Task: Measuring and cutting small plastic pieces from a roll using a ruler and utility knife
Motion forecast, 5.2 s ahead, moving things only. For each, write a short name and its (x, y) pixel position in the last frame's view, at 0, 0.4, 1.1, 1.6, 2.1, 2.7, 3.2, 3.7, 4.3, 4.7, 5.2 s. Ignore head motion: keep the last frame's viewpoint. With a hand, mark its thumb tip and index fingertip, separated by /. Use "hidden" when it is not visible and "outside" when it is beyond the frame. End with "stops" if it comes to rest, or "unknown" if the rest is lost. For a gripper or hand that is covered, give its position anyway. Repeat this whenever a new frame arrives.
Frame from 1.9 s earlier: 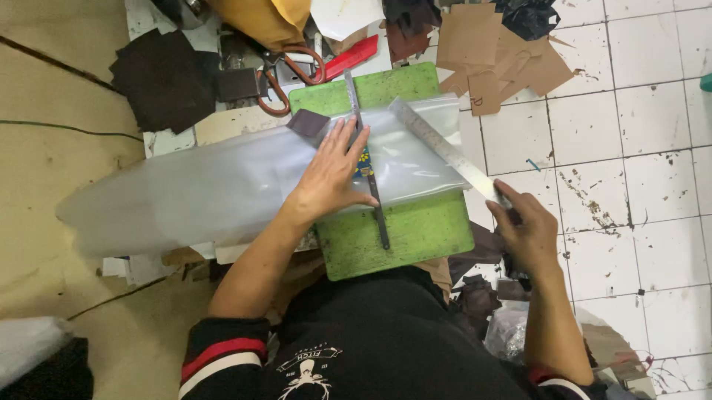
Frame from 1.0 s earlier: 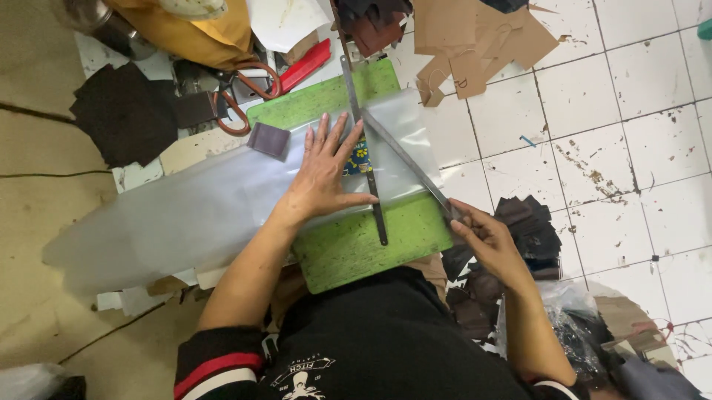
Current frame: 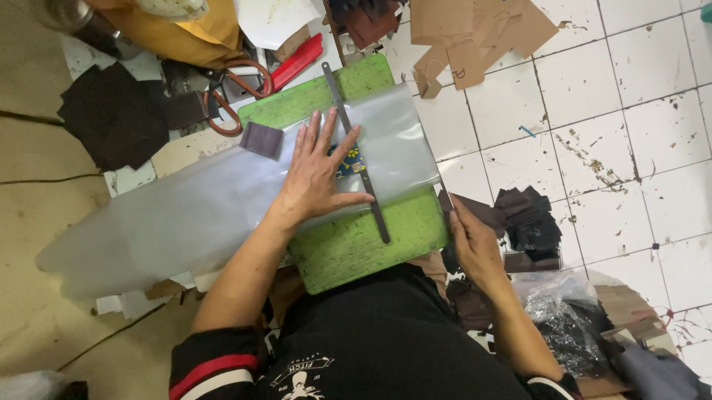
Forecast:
steel ruler: (431, 147) (428, 147) (512, 173) (480, 159) (479, 157) (484, 152) stops
dark hacksaw blade: (356, 153) (355, 153) (351, 153) (351, 151) (352, 150) (360, 149) (367, 147) stops
left hand: (374, 204)/(359, 128) (375, 203)/(358, 129) (367, 202)/(353, 128) (369, 200)/(353, 127) (373, 201)/(341, 118) (380, 199)/(353, 117) (386, 195)/(357, 113) (388, 195)/(359, 113) (387, 195)/(364, 116) (386, 195)/(363, 115) (387, 196)/(354, 112)
right hand: (452, 216)/(445, 194) (448, 217)/(441, 192) (602, 167)/(600, 169) (549, 135)/(554, 130) (548, 130)/(554, 126) (551, 126)/(558, 122) (555, 122)/(561, 118) stops

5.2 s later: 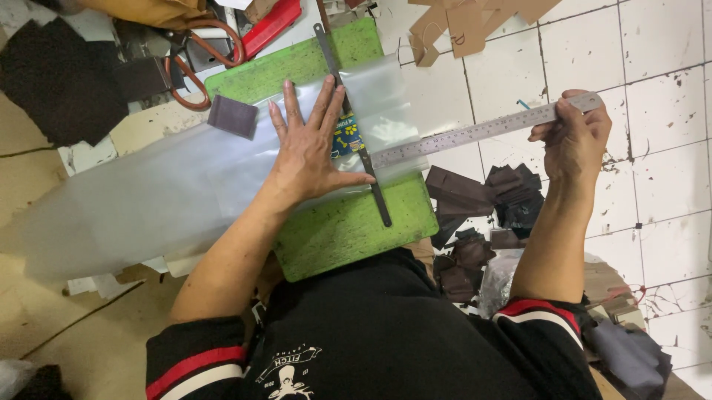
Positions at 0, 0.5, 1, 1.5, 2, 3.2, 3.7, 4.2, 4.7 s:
steel ruler: (485, 130) (486, 129) (487, 129) (487, 129) (495, 64) (476, 54) stops
right hand: (560, 102)/(566, 97) (561, 103)/(568, 96) (562, 103)/(567, 96) (562, 99)/(568, 97) (585, 36)/(591, 34) (561, 18)/(569, 13) (565, 18)/(571, 11) stops

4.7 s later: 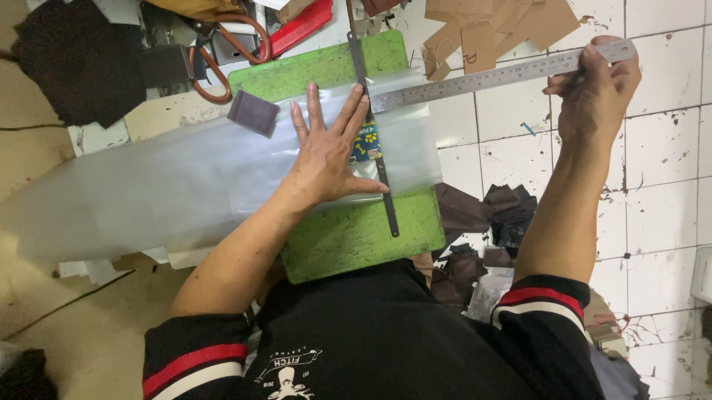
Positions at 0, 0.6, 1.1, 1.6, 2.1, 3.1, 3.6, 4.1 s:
steel ruler: (502, 76) (504, 80) (513, 159) (505, 159) (506, 159) (506, 78) stops
right hand: (588, 49)/(593, 46) (593, 54)/(596, 52) (599, 140)/(605, 135) (587, 137)/(592, 137) (587, 139)/(592, 137) (597, 52)/(602, 51) (592, 52)/(596, 50) (592, 50)/(596, 47)

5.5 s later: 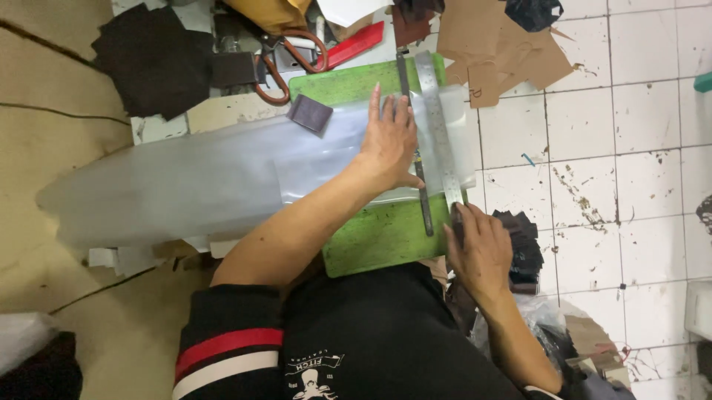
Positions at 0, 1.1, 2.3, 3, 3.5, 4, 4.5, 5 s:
steel ruler: (441, 136) (436, 151) stops
red utility knife: (354, 47) (358, 50) (443, 228) (371, 231) (368, 233) (364, 235) stops
dark hacksaw blade: (416, 144) (417, 160) (413, 141) (415, 148) stops
right hand: (445, 225)/(457, 203) (381, 39)/(381, 46) (435, 246)/(436, 214) (396, 248)/(393, 229) (395, 247)/(393, 227) (394, 251)/(386, 229) (391, 252)/(390, 224) (392, 246)/(404, 233)

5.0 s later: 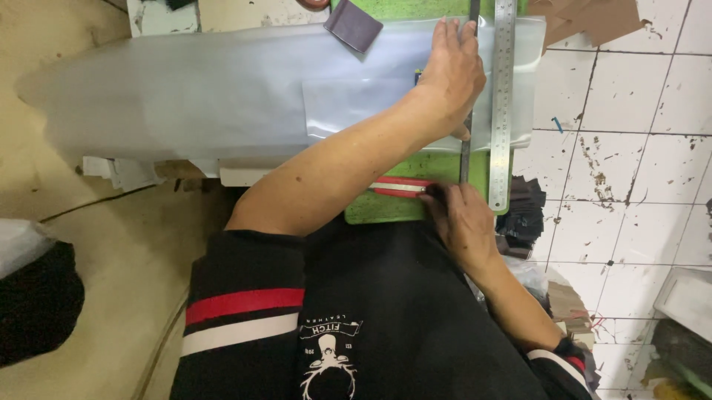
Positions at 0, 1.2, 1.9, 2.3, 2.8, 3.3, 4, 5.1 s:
red utility knife: (400, 188) (398, 176) (388, 178) (382, 182) stops
right hand: (425, 199)/(440, 188) (413, 179)/(434, 167) (409, 178)/(404, 163) (396, 183)/(396, 166) (395, 186)/(390, 165) (383, 184)/(397, 174) (388, 187)/(391, 172) (386, 187)/(388, 165)

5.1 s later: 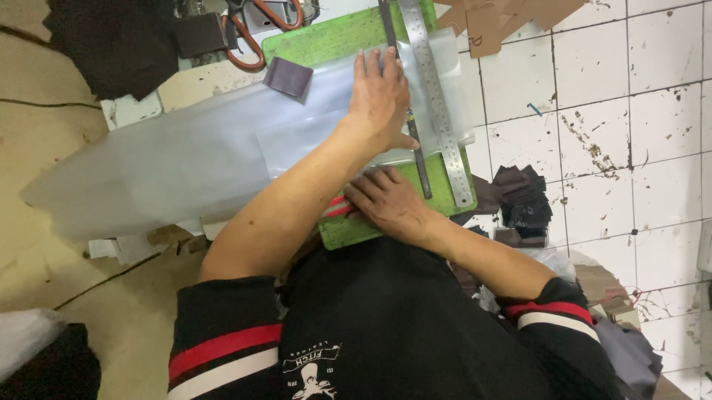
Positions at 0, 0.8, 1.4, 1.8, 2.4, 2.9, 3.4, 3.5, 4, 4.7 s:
red utility knife: (339, 204) (437, 112) (413, 69) (411, 67) (417, 102) (431, 152) (439, 189) (444, 187) (414, 74) (406, 66)
left hand: (419, 149)/(401, 65) (415, 151)/(398, 64) (405, 107)/(399, 61) (410, 107)/(399, 59) (415, 145)/(398, 62) (418, 149)/(397, 60) (418, 147)/(398, 60) (418, 147)/(398, 61) (408, 133)/(398, 62) (418, 144)/(399, 61)
right hand: (350, 209)/(346, 188) (430, 139)/(445, 95) (413, 105)/(419, 61) (411, 102)/(417, 60) (420, 139)/(421, 96) (431, 193)/(438, 150) (443, 229)/(449, 189) (448, 223)/(454, 180) (415, 109)/(424, 62) (411, 101)/(412, 58)

